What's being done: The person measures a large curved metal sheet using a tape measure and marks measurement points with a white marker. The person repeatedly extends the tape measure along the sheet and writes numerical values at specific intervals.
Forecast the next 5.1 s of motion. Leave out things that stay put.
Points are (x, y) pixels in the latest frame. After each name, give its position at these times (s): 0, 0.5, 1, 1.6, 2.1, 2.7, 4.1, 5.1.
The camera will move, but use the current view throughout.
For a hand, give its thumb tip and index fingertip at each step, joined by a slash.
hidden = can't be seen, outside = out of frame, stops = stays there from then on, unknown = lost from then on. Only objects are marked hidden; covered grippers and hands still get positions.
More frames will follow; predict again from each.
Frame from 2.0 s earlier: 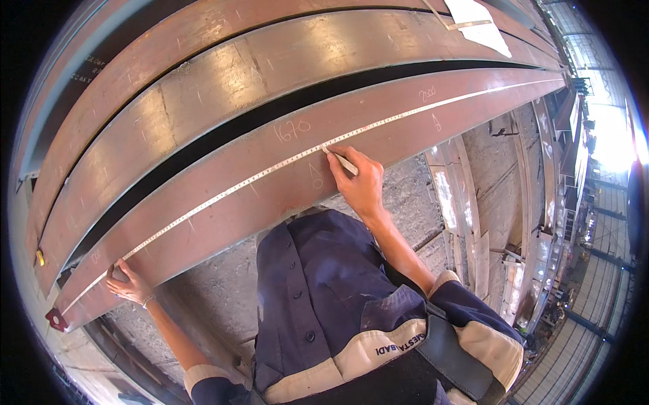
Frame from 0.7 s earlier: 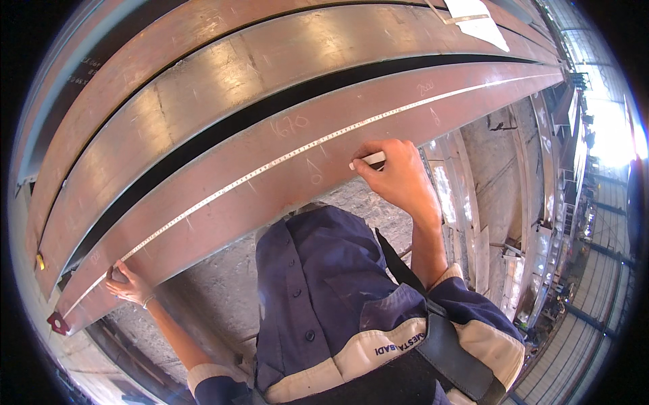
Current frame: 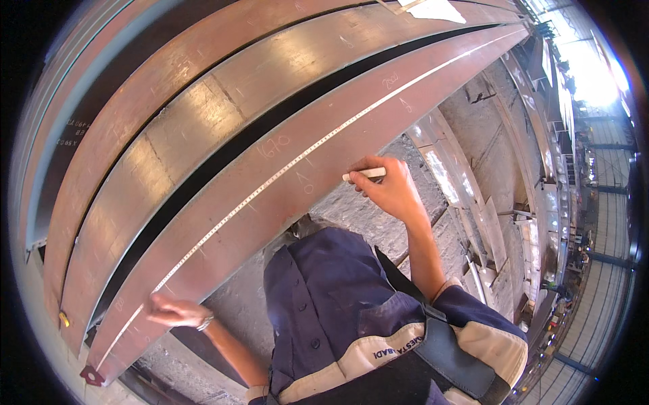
white chalk marker: (365, 173) (380, 174) (382, 133) (371, 129) (377, 128) (378, 126) (381, 117) (379, 116)
left hand: (153, 298)/(147, 294) (239, 216)/(226, 210) (230, 221)/(214, 223) (227, 227)/(210, 231) (229, 226)/(217, 229) (232, 223)/(221, 225) (240, 211)/(227, 215) (241, 209)/(228, 215)
right hand: (354, 176)/(353, 173) (368, 172)/(367, 168) (373, 130)/(370, 125) (364, 128)/(361, 122) (369, 127)/(367, 120) (370, 124)/(367, 117) (371, 114)/(367, 109) (371, 114)/(367, 109)

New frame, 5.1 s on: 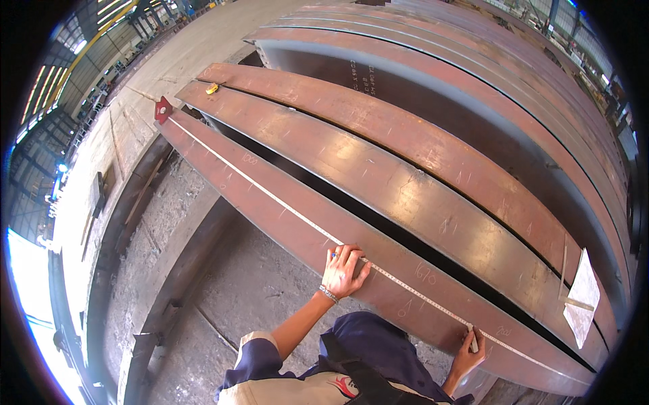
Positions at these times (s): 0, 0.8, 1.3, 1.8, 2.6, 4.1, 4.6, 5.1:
left hand: (369, 264)/(362, 255) (368, 264)/(362, 255) (369, 264)/(362, 255) (369, 264)/(362, 254) (368, 263)/(360, 254) (356, 260)/(351, 250) (352, 257)/(350, 250) (351, 252)/(346, 246)

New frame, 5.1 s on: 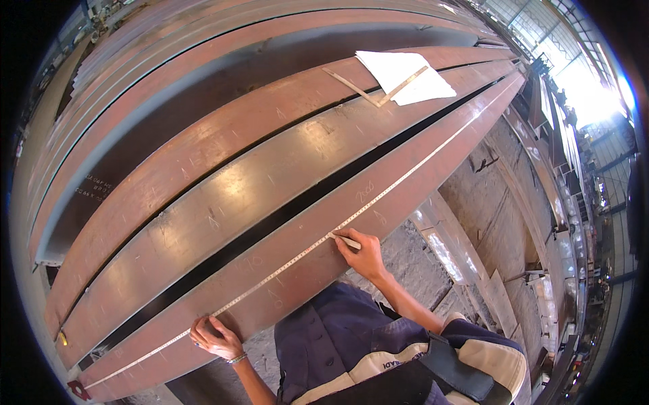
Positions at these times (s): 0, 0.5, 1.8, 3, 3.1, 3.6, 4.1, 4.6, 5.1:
white chalk marker: (347, 241) (350, 241) (348, 242) (346, 247) (346, 247) (345, 245) (373, 250) (378, 249) (389, 225)
right hand: (338, 240)/(336, 232) (339, 240)/(339, 233) (340, 239)/(339, 232) (338, 245)/(336, 239) (338, 246)/(336, 239) (340, 247)/(341, 243) (364, 254)/(364, 248) (369, 250)/(368, 247) (380, 225)/(380, 220)

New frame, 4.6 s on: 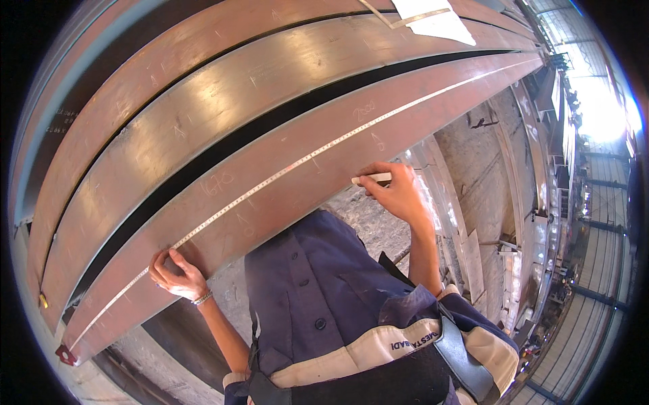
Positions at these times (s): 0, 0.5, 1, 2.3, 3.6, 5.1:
white chalk marker: (372, 178) (387, 154) (384, 137) (382, 140) (381, 137) (430, 136)
left hand: (170, 247)/(163, 251) (166, 248)/(159, 252) (163, 250)/(152, 257) (160, 254)/(148, 266) (157, 256)/(148, 266) (165, 257)/(153, 270)
right hand: (362, 179)/(360, 175) (378, 151)/(377, 146) (377, 135)/(376, 130) (375, 137)/(373, 131) (374, 133)/(371, 127) (424, 133)/(422, 130)

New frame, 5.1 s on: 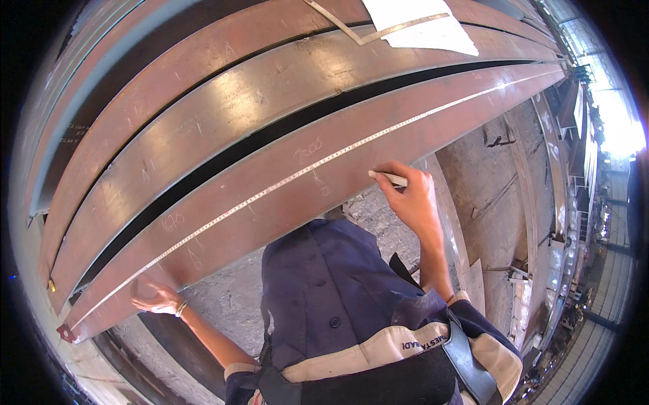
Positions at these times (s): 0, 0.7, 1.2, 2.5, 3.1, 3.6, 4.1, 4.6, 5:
white chalk marker: (388, 178) (436, 188) (430, 181) (390, 153) (388, 154) (389, 154) (387, 153) (407, 158) (415, 153)
left hand: (141, 273)/(134, 281) (235, 207)/(217, 213) (225, 218)/(215, 218) (229, 219)/(219, 223) stops
right hand: (379, 175)/(379, 170) (430, 185)/(425, 179) (422, 180)/(419, 175) (382, 150)/(381, 142) (381, 151)/(379, 143) (381, 150)/(379, 143) (380, 150)/(378, 143) (399, 156)/(399, 153) (409, 149)/(406, 145)

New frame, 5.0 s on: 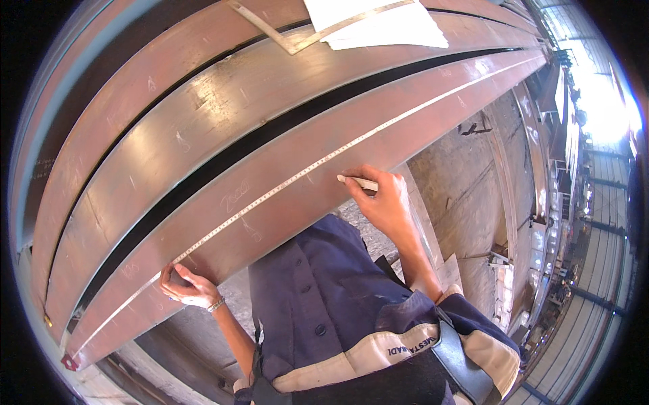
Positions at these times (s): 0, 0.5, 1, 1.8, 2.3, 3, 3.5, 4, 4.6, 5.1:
white chalk marker: (358, 182) (386, 153) (382, 150) (382, 149) (394, 157) (415, 135) (426, 127) (417, 129) (420, 125) (420, 124)
left hand: (176, 263)/(168, 266) (171, 262)/(162, 268) (169, 263)/(153, 276) (167, 264)/(160, 274) (166, 265)/(159, 276) (172, 273)/(166, 281) (278, 204)/(262, 208) (277, 201)/(260, 202) stops
right hand: (350, 179)/(347, 173) (379, 149)/(376, 144) (375, 145)/(373, 137) (374, 147)/(371, 139) (387, 158)/(385, 152) (409, 131)/(407, 124) (420, 123)/(417, 117) (411, 126)/(409, 119) (415, 123)/(413, 117) (415, 121)/(413, 115)

